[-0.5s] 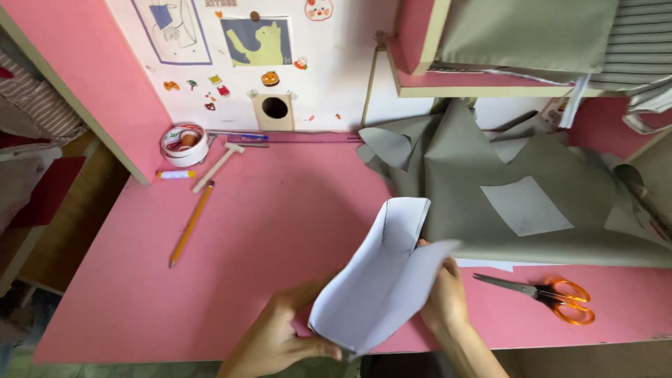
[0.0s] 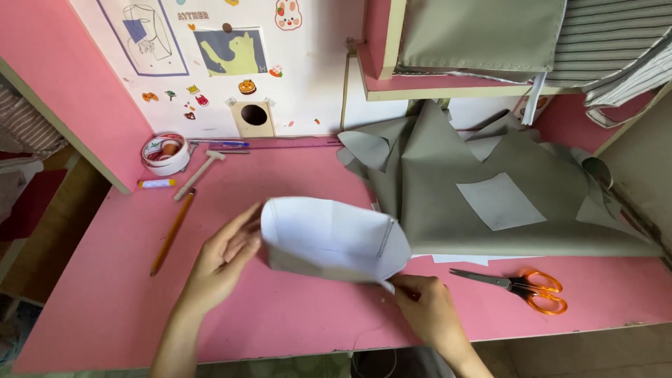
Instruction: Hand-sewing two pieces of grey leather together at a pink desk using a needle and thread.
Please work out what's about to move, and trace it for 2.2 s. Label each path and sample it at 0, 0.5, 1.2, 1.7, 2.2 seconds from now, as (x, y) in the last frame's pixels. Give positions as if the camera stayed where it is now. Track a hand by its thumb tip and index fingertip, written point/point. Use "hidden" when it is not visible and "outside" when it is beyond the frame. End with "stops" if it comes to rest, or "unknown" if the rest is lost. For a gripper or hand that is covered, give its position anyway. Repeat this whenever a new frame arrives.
grey leather pouch with white lining: (334, 240) (323, 244) (317, 249) (317, 254) (333, 236)
left hand: (260, 240)/(259, 204) (343, 266)/(348, 259) (360, 295)/(354, 296) (354, 295)/(343, 302) (334, 265)/(340, 279)
right hand: (395, 291)/(382, 294) (376, 302)/(366, 298) (370, 304)/(367, 300) (364, 312)/(381, 287) (374, 291)/(376, 292)

